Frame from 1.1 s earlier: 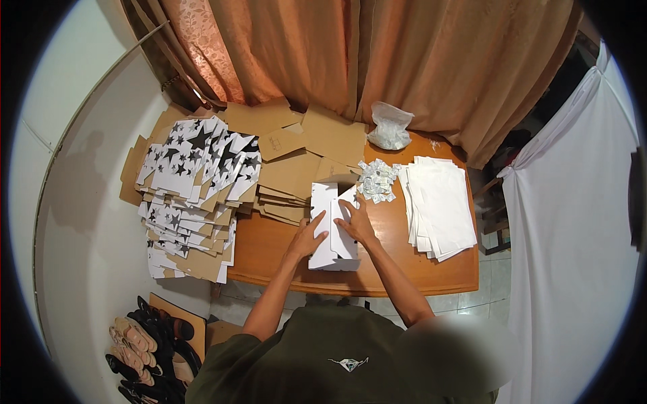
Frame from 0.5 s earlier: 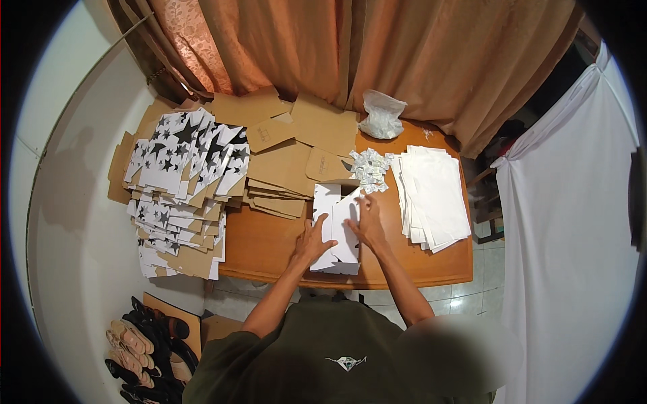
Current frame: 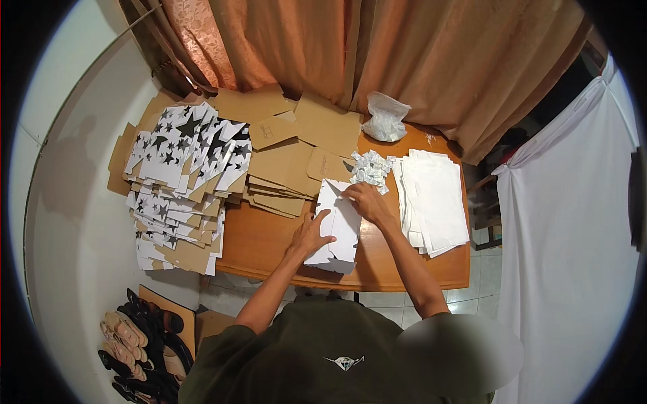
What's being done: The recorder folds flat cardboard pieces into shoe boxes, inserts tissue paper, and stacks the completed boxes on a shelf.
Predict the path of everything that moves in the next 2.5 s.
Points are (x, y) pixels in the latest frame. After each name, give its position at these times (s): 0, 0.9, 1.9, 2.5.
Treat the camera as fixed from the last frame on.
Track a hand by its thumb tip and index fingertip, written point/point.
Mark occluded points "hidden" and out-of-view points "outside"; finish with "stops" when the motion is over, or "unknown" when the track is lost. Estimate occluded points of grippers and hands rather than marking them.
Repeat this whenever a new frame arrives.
white cardboard shoe box: (335, 226) (343, 226) (347, 226) (350, 227)
left hand: (333, 240)/(328, 211) (338, 242)/(335, 208) (350, 244)/(343, 207) (348, 239)/(343, 206)
right hand: (351, 200)/(343, 195) (339, 216)/(362, 184) (351, 210)/(358, 195) (357, 217)/(365, 200)

